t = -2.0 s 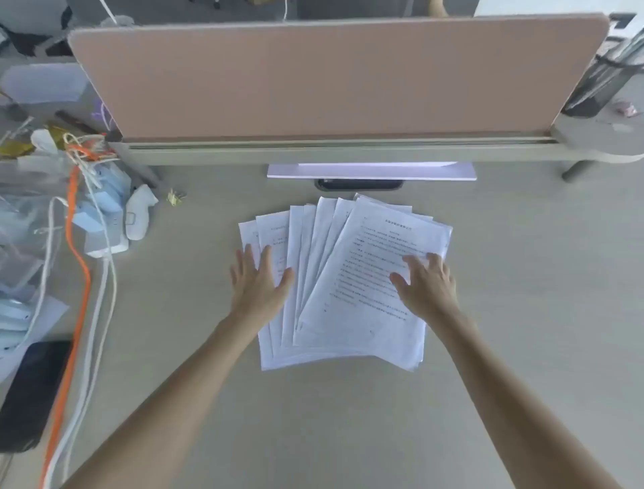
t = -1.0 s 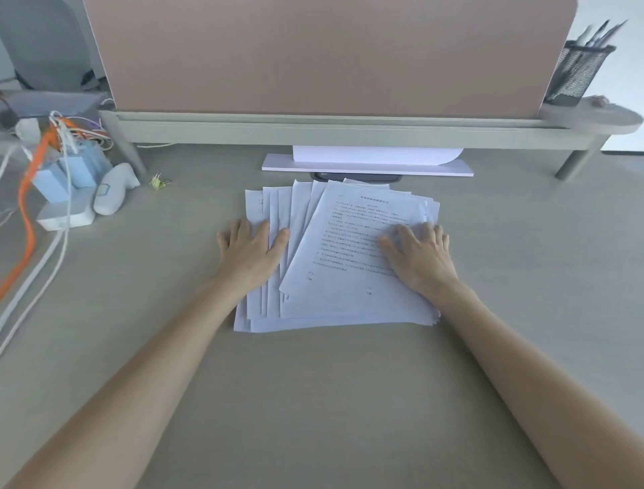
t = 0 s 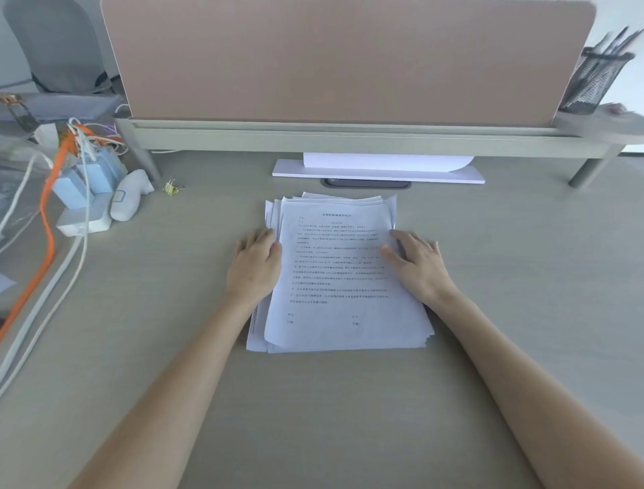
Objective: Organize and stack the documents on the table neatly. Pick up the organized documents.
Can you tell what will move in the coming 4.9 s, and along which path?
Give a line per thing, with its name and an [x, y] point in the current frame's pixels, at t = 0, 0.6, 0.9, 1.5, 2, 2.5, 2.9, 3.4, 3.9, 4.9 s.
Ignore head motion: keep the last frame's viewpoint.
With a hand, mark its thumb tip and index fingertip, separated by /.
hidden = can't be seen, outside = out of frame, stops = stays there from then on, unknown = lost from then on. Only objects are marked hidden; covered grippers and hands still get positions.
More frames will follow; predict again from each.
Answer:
stack of printed white documents: [338, 272] [336, 275] [334, 275] [333, 271] [342, 184] [360, 172] [358, 163] [355, 178] [355, 181] [365, 179]
left hand: [271, 244]/[272, 253] [266, 243]/[279, 241] [277, 235]/[283, 241] [292, 254]/[278, 228] [293, 194]/[297, 183] [315, 177]/[308, 165] [316, 170]/[314, 152] [319, 178]/[319, 167] [322, 199]/[317, 187] [331, 214]/[325, 214]
right hand: [385, 245]/[389, 236] [402, 252]/[393, 247] [396, 252]/[389, 234] [389, 255]/[385, 248] [406, 192]/[397, 188] [433, 141]/[429, 137] [444, 63]/[443, 64] [433, 85]/[423, 49] [421, 140]/[420, 123] [418, 205]/[411, 206]

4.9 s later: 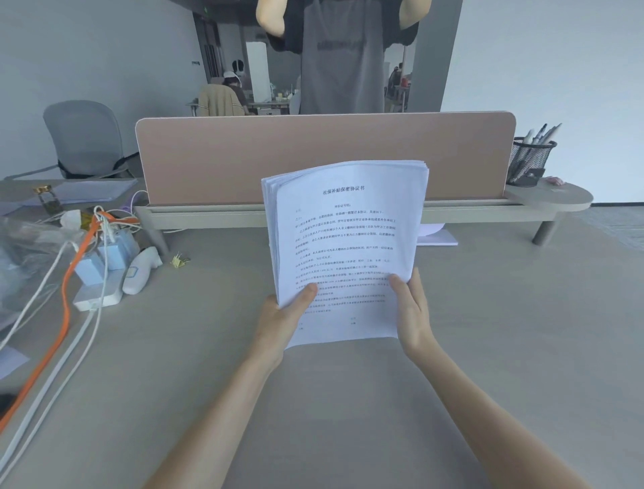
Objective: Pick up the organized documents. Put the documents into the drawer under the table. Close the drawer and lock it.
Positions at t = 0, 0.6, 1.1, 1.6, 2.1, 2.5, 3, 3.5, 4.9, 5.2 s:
stack of printed white documents: [344, 254] [350, 270] [390, 299] [497, 413] outside outside outside outside outside outside
left hand: [318, 285]/[313, 284] [325, 276]/[330, 280] [348, 289]/[362, 297] [422, 386]/[425, 379] outside outside outside outside outside outside
right hand: [391, 273]/[386, 274] [395, 277]/[405, 287] [435, 303]/[433, 307] [575, 427]/[563, 422] outside unknown

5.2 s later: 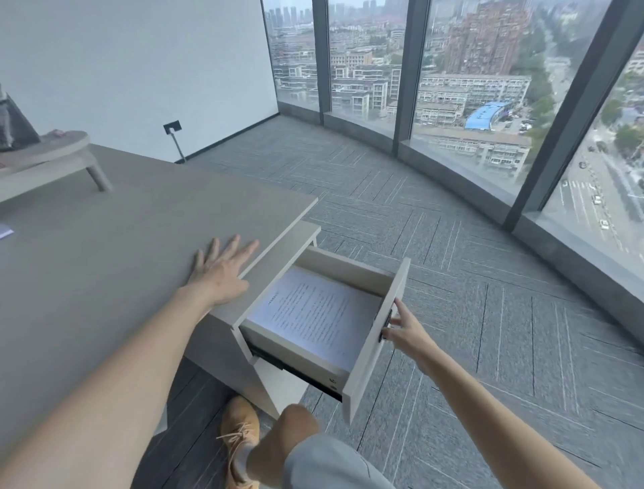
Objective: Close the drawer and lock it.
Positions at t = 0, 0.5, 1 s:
light grey desk drawer: [322, 321] [301, 306] [288, 301]
right hand: [381, 333]/[391, 296] [317, 306]/[330, 277] [286, 292]/[305, 270]

